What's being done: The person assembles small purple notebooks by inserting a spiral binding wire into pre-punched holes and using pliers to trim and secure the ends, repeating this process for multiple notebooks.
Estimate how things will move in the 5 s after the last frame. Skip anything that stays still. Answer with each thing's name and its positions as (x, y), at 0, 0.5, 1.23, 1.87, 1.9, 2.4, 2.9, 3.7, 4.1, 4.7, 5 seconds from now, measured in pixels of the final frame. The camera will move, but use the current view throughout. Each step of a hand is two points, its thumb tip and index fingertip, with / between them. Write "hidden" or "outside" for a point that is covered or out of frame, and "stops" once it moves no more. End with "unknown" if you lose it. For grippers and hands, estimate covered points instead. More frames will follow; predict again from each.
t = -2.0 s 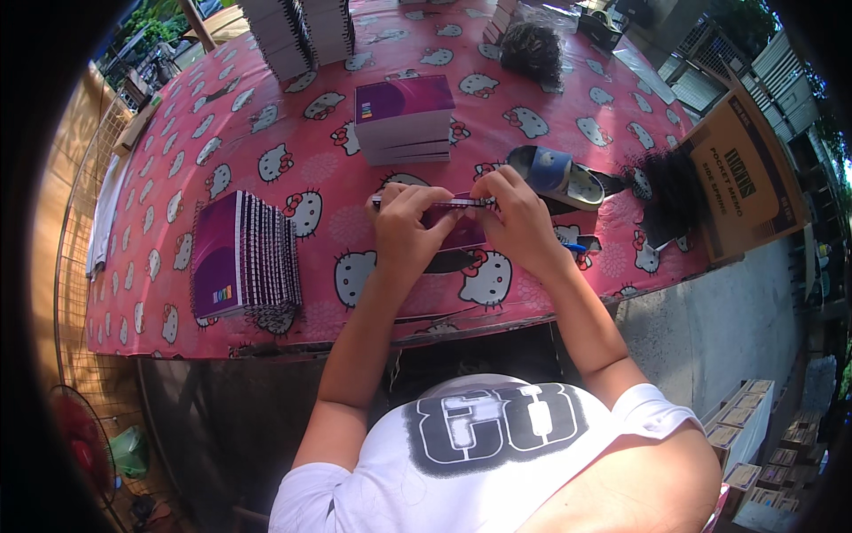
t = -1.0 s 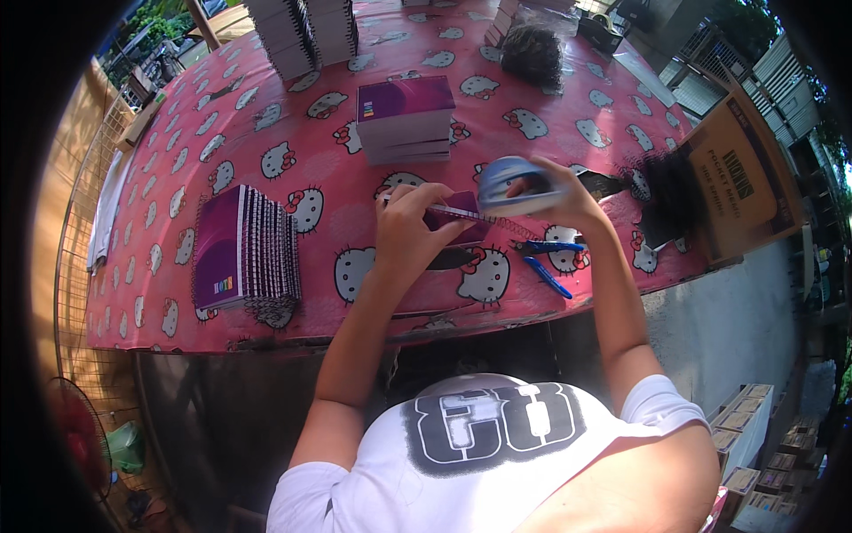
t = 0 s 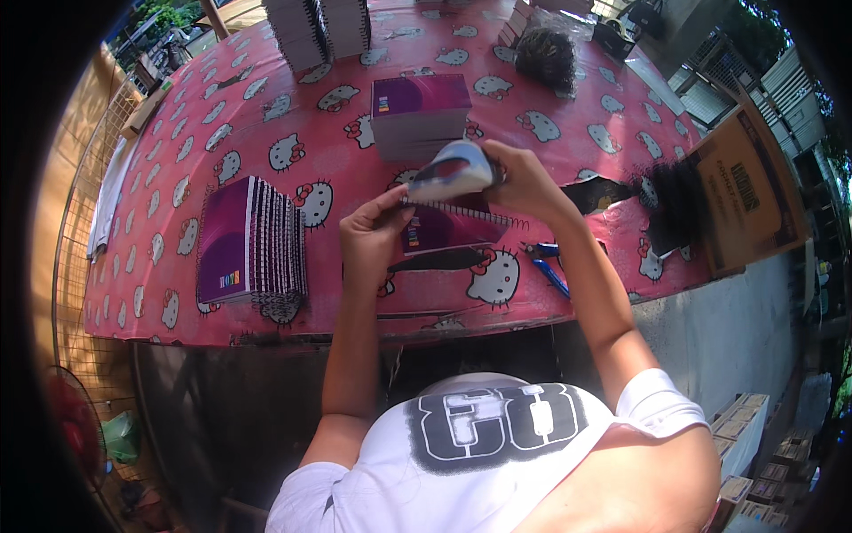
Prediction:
blue slide sandal: (455, 173) (560, 181) stops
blue-handled pliers: (547, 263) (547, 263) (489, 256) (573, 252) stops
small purple notebook: (449, 223) (425, 176) (446, 209) (454, 258) (463, 261) (242, 242) (230, 240) stops
small purple notebook: (478, 231) (478, 231) (478, 231) (478, 231) (478, 231) (478, 231) (478, 231) (451, 222) (445, 224) (475, 215) (443, 224)
black spiral binding wire: (467, 212) (447, 170) (466, 205) (473, 253) (472, 261) (271, 236) (257, 232) stops
left hand: (409, 210)/(404, 189) (440, 212)/(432, 204) (451, 235)/(447, 226) (434, 259)/(440, 240) (436, 271)/(442, 250) (197, 290)/(200, 256) (182, 309)/(174, 276) (254, 464)/(236, 448) outside (431, 226)/(415, 182) (433, 231)/(416, 194)
right hand: (480, 186)/(478, 159) (550, 265)/(567, 224) (488, 267)/(495, 240) (491, 269)/(491, 219) (458, 276)/(443, 219) (239, 220)/(241, 181) (298, 228)/(297, 170) (476, 219)/(503, 188) (455, 214)/(482, 184) (464, 227)/(478, 214) (447, 233)/(462, 220)

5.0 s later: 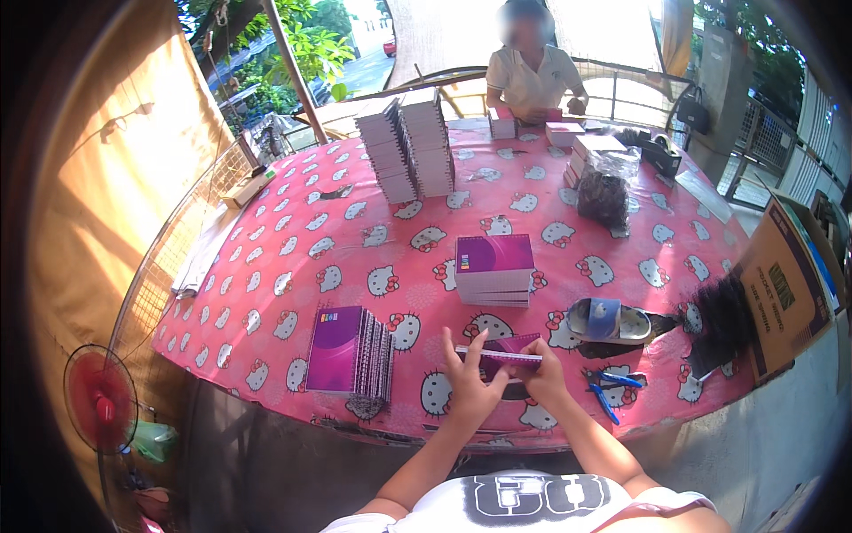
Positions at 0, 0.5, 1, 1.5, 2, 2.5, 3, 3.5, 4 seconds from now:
blue slide sandal: (608, 321) (608, 321) (608, 321) (608, 321) (608, 321) (608, 321) (604, 313) (574, 342) (536, 315)
black spiral binding wire: hidden (685, 306) (677, 295) (560, 350) (539, 354) (534, 354) (561, 363) (534, 358) (539, 353)
left hand: (497, 362)/(485, 332) (516, 352)/(518, 342) (508, 352)/(505, 341) (516, 355)/(511, 342) (516, 358)/(514, 343) (509, 358)/(512, 342) (526, 364)/(523, 340) (525, 363)/(519, 338) (498, 348)/(487, 326)
right hand: (510, 363)/(523, 353) (686, 309)/(692, 305) (678, 296)/(681, 291) (544, 354)/(542, 341) (533, 357)/(538, 343) (524, 353)/(531, 344) (616, 332)/(626, 302) (572, 356)/(573, 329) (553, 336)/(554, 311)

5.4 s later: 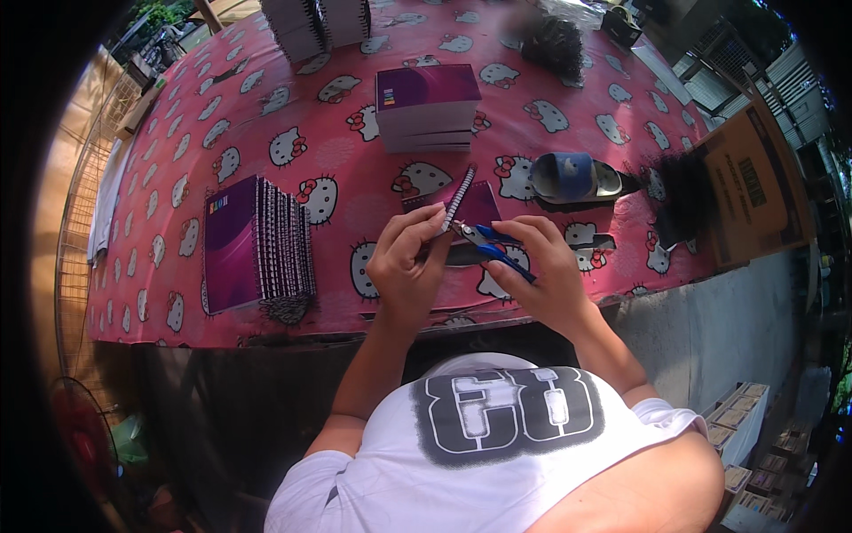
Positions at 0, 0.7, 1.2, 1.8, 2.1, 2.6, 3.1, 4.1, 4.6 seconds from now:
blue-handled pliers: (490, 245) (577, 223) (594, 241) stops
small purple notebook: (443, 208) (210, 227) (226, 245) stops
small purple notebook: (474, 208) (474, 208) (474, 208) (451, 215) stops
black spiral binding wire: (458, 197) (162, 224) (198, 253) stops
black spiral binding wire: hidden hidden hidden hidden hidden hidden (630, 173) (512, 221) (498, 218)
left hand: (445, 225)/(441, 213) (167, 292)/(173, 304) (192, 291)/(180, 282) (402, 206)/(368, 167) (422, 232)/(427, 185) (474, 226)/(471, 211) (478, 217)/(479, 207) (474, 227)/(473, 211) (471, 224)/(474, 207)
right hand: (492, 267)/(499, 225) (572, 229)/(588, 201) (487, 210)/(478, 170) (471, 214)/(470, 180) (483, 214)/(499, 191) (495, 224)/(502, 202) (632, 178)/(629, 161) (498, 219)/(505, 209) (490, 217)/(503, 216)

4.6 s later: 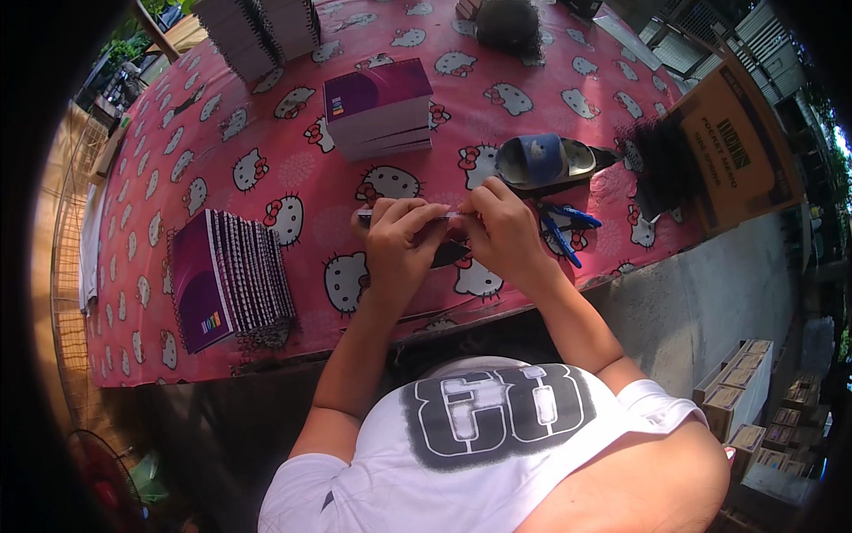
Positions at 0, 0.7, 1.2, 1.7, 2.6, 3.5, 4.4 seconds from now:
blue slide sandal: (546, 161) (518, 196) (474, 176) (458, 166) (560, 145) stops
blue-handled pliers: (562, 223) (562, 223) (562, 223) (529, 237) (488, 254) (575, 224) (575, 224)
small purple notebook: (414, 220) (423, 226) (426, 230) (425, 222) (411, 210) (425, 247) (219, 268)
black spiral binding wire: (465, 215) (466, 225) (480, 226) (451, 212) (434, 206) (444, 233) (189, 286)
left hand: (439, 224)/(440, 206) (449, 233)/(441, 193) (428, 226)/(414, 200) (389, 218)/(376, 191) (423, 237)/(418, 230) (419, 254)/(416, 243) (160, 348)/(171, 298)
right hand: (456, 215)/(470, 211) (513, 216)/(513, 175) (489, 194)/(489, 163) (463, 194)/(448, 164) (490, 266)/(485, 231) (494, 235)/(488, 179) (233, 204)/(238, 178)

